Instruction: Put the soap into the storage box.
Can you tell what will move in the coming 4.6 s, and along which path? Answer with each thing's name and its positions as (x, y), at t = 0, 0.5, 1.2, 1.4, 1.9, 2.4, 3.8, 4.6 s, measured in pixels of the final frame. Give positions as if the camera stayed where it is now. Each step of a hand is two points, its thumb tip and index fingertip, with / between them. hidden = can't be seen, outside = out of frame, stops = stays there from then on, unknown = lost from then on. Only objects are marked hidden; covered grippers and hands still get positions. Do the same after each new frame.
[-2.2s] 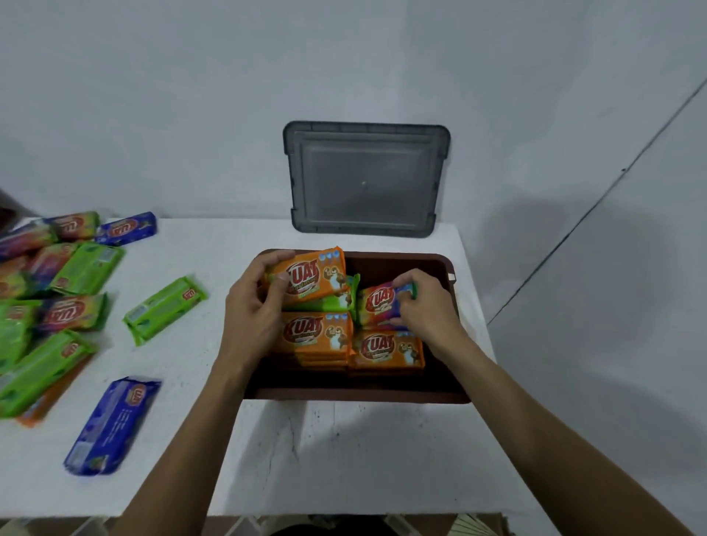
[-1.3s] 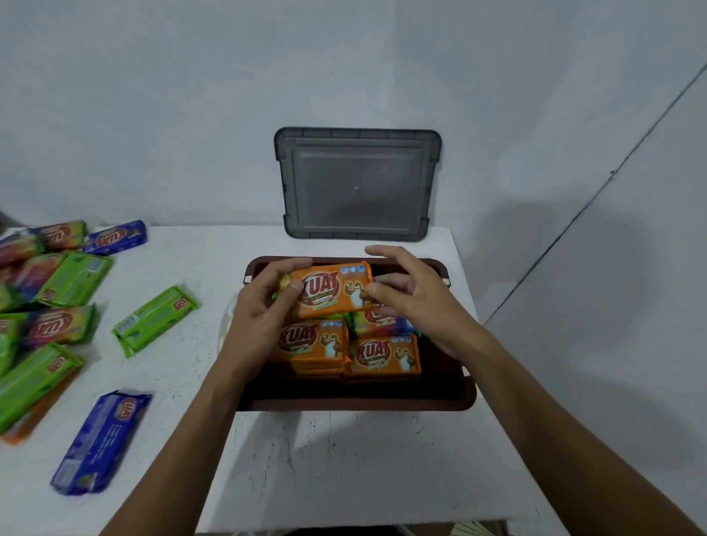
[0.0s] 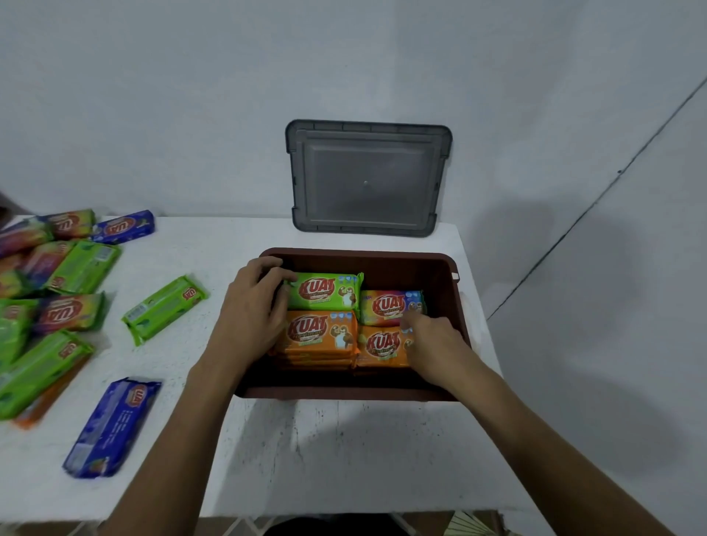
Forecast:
orange soap bar: (50, 398) (50, 398) hidden hidden hidden hidden outside (190, 265)
rainbow soap bar: (69, 313) (69, 313) (69, 313) (69, 313) (63, 312) (51, 296) (50, 266) (271, 257)
green soap bar: (41, 372) (41, 372) (41, 372) (68, 356) (67, 362) (71, 357) (77, 343) (77, 343)
left hand: (284, 288)/(291, 281) (278, 282)/(285, 275) (78, 345)/(83, 335) (59, 367)/(48, 351) (54, 378)/(43, 348) (71, 378)/(29, 321) outside (191, 276)/(179, 239)
right hand: (394, 348)/(397, 319) (389, 321)/(390, 295) (147, 280)/(141, 269) (90, 299)/(87, 281) (69, 324)/(88, 293) (66, 305)/(73, 277) (97, 268)/(91, 239) (292, 281)/(310, 223)

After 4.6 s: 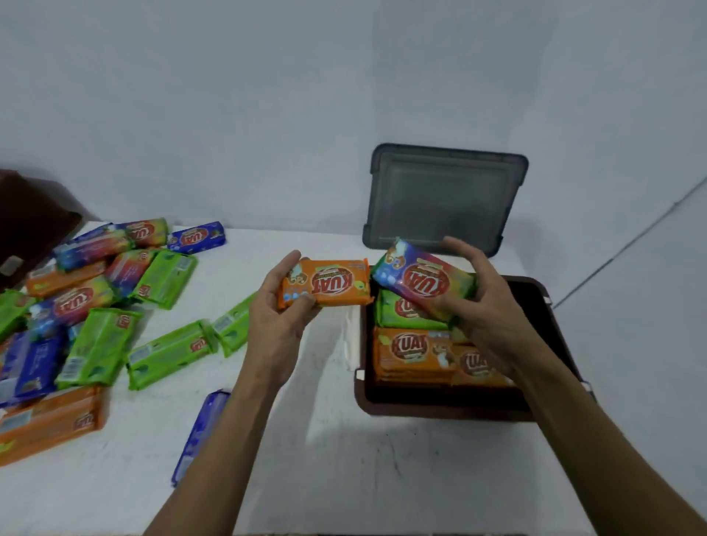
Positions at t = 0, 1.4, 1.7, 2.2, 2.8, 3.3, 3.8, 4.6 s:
orange soap bar: (325, 283) (386, 287) (387, 287) (404, 285) (480, 314) (500, 347) (481, 361) (486, 364)
rainbow soap bar: (423, 280) (501, 314) (488, 319) (487, 326) stops
left hand: (311, 292)/(300, 256) (381, 292)/(376, 254) (382, 292)/(379, 255) (397, 289)/(398, 252) (418, 275)/(425, 251) (384, 304)/(394, 288) (378, 310)/(382, 295) (271, 339)/(280, 326)
right hand: (425, 302)/(436, 247) (503, 307)/(515, 291) (494, 317)/(502, 309) (486, 301)/(484, 287) (487, 326)/(483, 295) (511, 338)/(519, 315) (496, 361)/(506, 333) (410, 296)/(417, 287)

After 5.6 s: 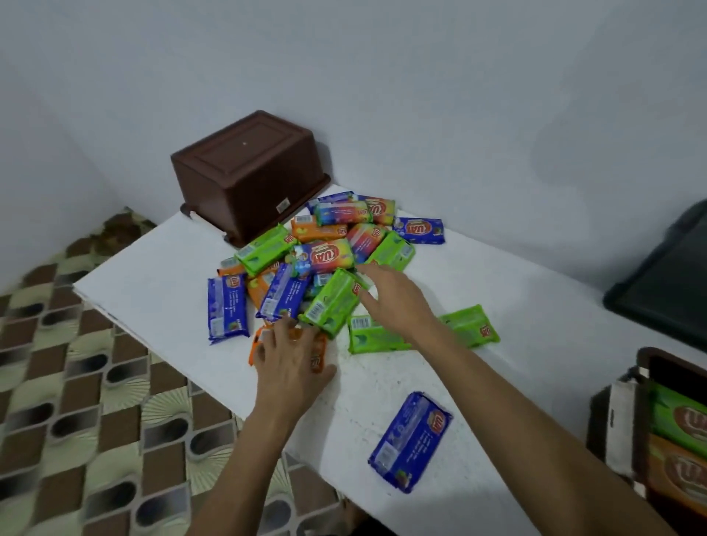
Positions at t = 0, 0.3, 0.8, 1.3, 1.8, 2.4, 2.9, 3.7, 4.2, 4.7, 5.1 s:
orange soap bar: (287, 348) (295, 350) (302, 354) (319, 309) (396, 300) (623, 346) (676, 382) (705, 406) outside outside outside
rainbow soap bar: (321, 257) (322, 257) (331, 258) (370, 239) (497, 271) outside outside outside stops
left hand: (335, 368)/(316, 332) (324, 366)/(316, 320) (320, 365)/(316, 317) (336, 324)/(324, 275) (391, 321)/(393, 289) (664, 377)/(674, 346) outside outside outside outside (703, 428)/(702, 401)
right hand: (359, 287)/(358, 262) (334, 267)/(331, 238) (335, 280)/(332, 233) (366, 242)/(373, 230) (511, 273)/(529, 234) outside outside outside outside outside outside

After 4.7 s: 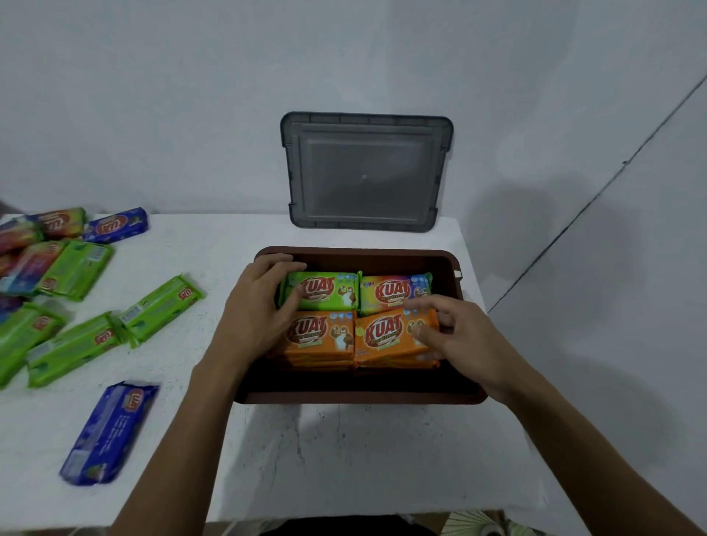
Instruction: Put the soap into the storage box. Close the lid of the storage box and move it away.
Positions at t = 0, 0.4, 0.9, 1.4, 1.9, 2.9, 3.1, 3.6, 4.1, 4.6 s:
grey box lid: (366, 172) (366, 172) (366, 172) (366, 172) (367, 174) (358, 299) (359, 316) (360, 323) stops
brown storage box: (360, 327) (360, 327) (360, 327) (360, 327) (360, 327) (360, 327) (360, 327) (361, 348) (361, 374) (362, 406)
left hand: (298, 286)/(302, 264) (300, 290)/(301, 271) (300, 282)/(303, 266) (295, 201)/(296, 192) (285, 153)/(301, 177) (253, 287)/(250, 265) (254, 307)/(247, 284) (260, 311)/(235, 282) (272, 312)/(251, 286) (322, 401)/(276, 291)
right hand: (411, 326)/(402, 303) (405, 328)/(409, 304) (399, 330)/(408, 304) (417, 188)/(418, 191) (450, 156)/(434, 188) (456, 290)/(453, 274) (459, 305)/(458, 286) (456, 311)/(477, 280) (456, 311)/(466, 292) (398, 389)/(419, 300)

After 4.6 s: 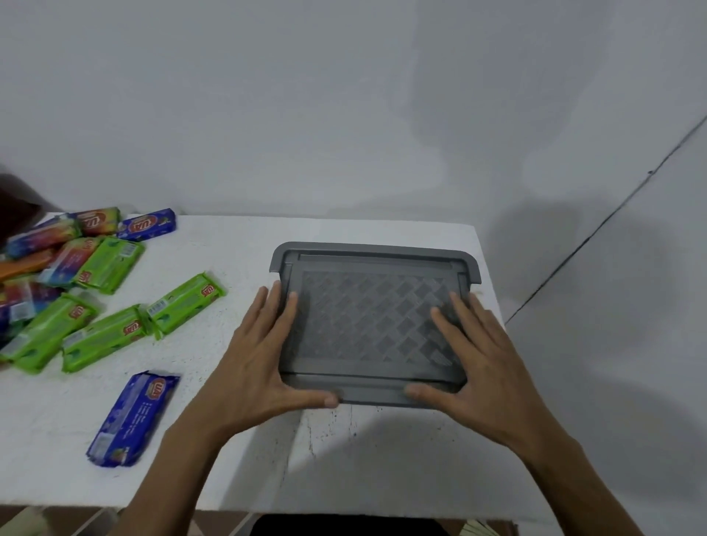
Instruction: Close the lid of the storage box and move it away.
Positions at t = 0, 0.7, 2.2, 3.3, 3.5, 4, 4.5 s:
grey box lid: (374, 323) (383, 254) (382, 202) stops
brown storage box: (373, 404) (380, 333) (411, 242) stops
brown storage box: (15, 208) (15, 208) (15, 208) outside outside outside outside
left hand: (335, 396)/(294, 288) (350, 315)/(323, 229) (160, 248)/(153, 221) outside outside outside outside
right hand: (410, 388)/(433, 303) (416, 315)/(420, 252) (237, 200)/(259, 184) outside outside outside outside/(2, 139)

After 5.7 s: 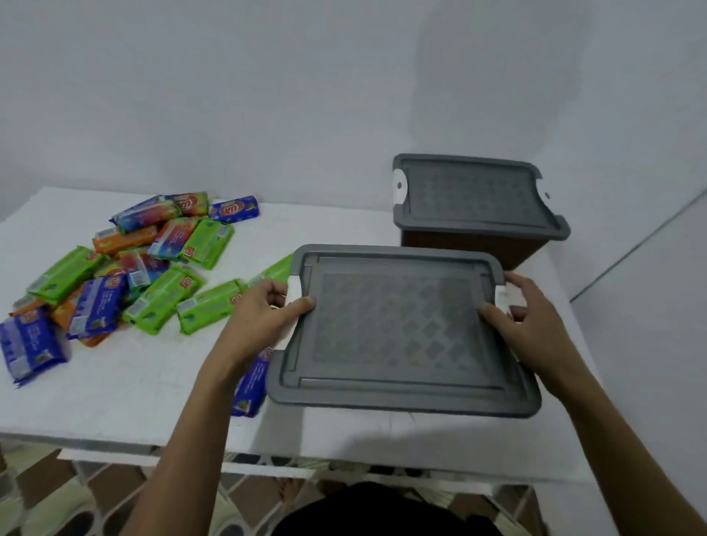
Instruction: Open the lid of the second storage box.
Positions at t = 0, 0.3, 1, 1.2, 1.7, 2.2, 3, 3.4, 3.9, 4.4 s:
brown storage box: (330, 386) (409, 444) (410, 400) (410, 388) (410, 361) stops
grey box lid: (400, 328) (410, 353) (408, 357) (409, 357) (419, 345) (433, 199) (428, 180) (418, 224) stops
left hand: (318, 299)/(296, 298) (324, 310)/(304, 322) (292, 316)/(297, 298) (292, 298)/(294, 308) (302, 295)/(308, 309) (275, 205)/(286, 178) (340, 195)/(336, 188) (348, 237)/(342, 229) (348, 242)/(345, 232) (286, 269)/(285, 257)
right hand: (479, 300)/(497, 269) (499, 334)/(513, 302) (524, 340)/(529, 337) (535, 326)/(533, 340) (540, 317)/(529, 335) (620, 211)/(568, 227) (521, 191)/(530, 173) (497, 231)/(505, 214) (495, 251)/(506, 231) (447, 223)/(447, 226)

